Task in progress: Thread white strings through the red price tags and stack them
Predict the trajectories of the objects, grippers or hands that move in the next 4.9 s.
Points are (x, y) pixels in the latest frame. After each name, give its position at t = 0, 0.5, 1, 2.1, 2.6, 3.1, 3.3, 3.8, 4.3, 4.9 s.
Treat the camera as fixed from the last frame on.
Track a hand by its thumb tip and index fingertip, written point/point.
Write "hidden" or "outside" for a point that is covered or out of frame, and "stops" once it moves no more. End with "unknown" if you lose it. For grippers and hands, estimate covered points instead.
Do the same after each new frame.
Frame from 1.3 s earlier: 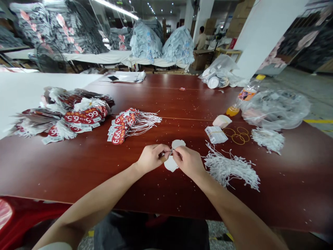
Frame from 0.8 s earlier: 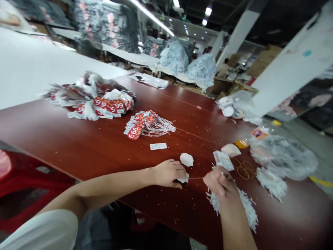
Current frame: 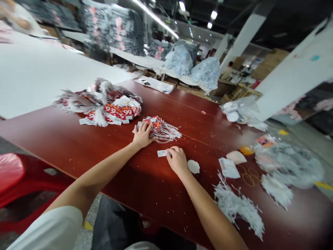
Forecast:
thin stack of white barcode labels: (163, 153) (166, 172) (167, 166) stops
small bunch of white barcode labels: hidden hidden (233, 171) (237, 173) (244, 205) (177, 175) (179, 170) hidden hidden hidden
left hand: (156, 138)/(151, 125) (168, 141)/(170, 134) (203, 182)/(207, 169) (238, 183)/(234, 162) (257, 202)/(255, 202) (181, 181)/(180, 171) (182, 176)/(180, 168) (193, 176)/(196, 163) (198, 174)/(198, 170) (195, 167)/(193, 165)
right hand: (167, 155)/(166, 153) (173, 176)/(173, 171) (243, 180)/(239, 179) (244, 184)/(248, 189) (242, 221)/(238, 231) (222, 202)/(220, 200) (218, 205)/(218, 203) (219, 191)/(217, 191) (229, 190)/(225, 193) (200, 174)/(197, 178)

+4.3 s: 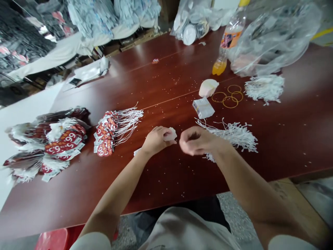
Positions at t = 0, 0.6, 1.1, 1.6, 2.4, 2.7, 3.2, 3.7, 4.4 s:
round red price tag with white back: (170, 134) (156, 139) (157, 150) (164, 167) (166, 169) (162, 169) (157, 170) (154, 170) (94, 147)
white string: hidden (173, 157) (173, 158) (176, 173) (177, 174) (174, 174) (168, 172) (163, 153) hidden
small white barcode label: hidden hidden hidden (146, 150) (144, 152) (150, 148) (156, 155) (159, 168) hidden
left hand: (173, 138)/(171, 134) (159, 139)/(157, 138) (158, 149)/(157, 147) (150, 153)/(148, 144) (144, 149)/(145, 149) (150, 145)/(150, 144) (160, 156)/(161, 154) (157, 172)/(160, 167) (111, 140)/(94, 134)
right hand: (185, 148)/(187, 151) (167, 142)/(169, 146) (162, 144)/(169, 147) (162, 157)/(163, 157) (161, 158)/(162, 156) (162, 148)/(166, 155) (162, 151)/(163, 151) (172, 128)/(174, 125) (176, 135)/(177, 133)

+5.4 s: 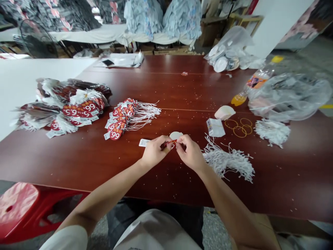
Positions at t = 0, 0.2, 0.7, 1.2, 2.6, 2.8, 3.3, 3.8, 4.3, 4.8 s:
round red price tag with white back: (171, 144) (169, 146) (168, 167) (168, 169) (170, 172) (168, 168) (106, 131) (109, 131) hidden hidden
white string: (176, 142) (174, 144) (177, 160) (168, 158) (180, 161) (179, 157) (126, 128) hidden hidden hidden
small white barcode label: hidden hidden (147, 142) (152, 144) (172, 168) (169, 165) hidden hidden hidden hidden
left hand: (170, 143)/(171, 142) (168, 145)/(170, 145) (164, 166)/(165, 154) (153, 145)/(155, 143) (173, 171)/(172, 166) (169, 176)/(171, 168) (111, 129)/(110, 123) (137, 125)/(135, 119) (179, 140)/(180, 138) (177, 137)/(175, 137)
right hand: (179, 145)/(179, 143) (176, 145)/(177, 145) (174, 150)/(174, 150) (163, 154)/(163, 155) (183, 153)/(183, 156) (194, 144)/(191, 150) (141, 126)/(143, 119) (180, 155)/(183, 157) (171, 161)/(172, 163) (176, 154)/(177, 160)

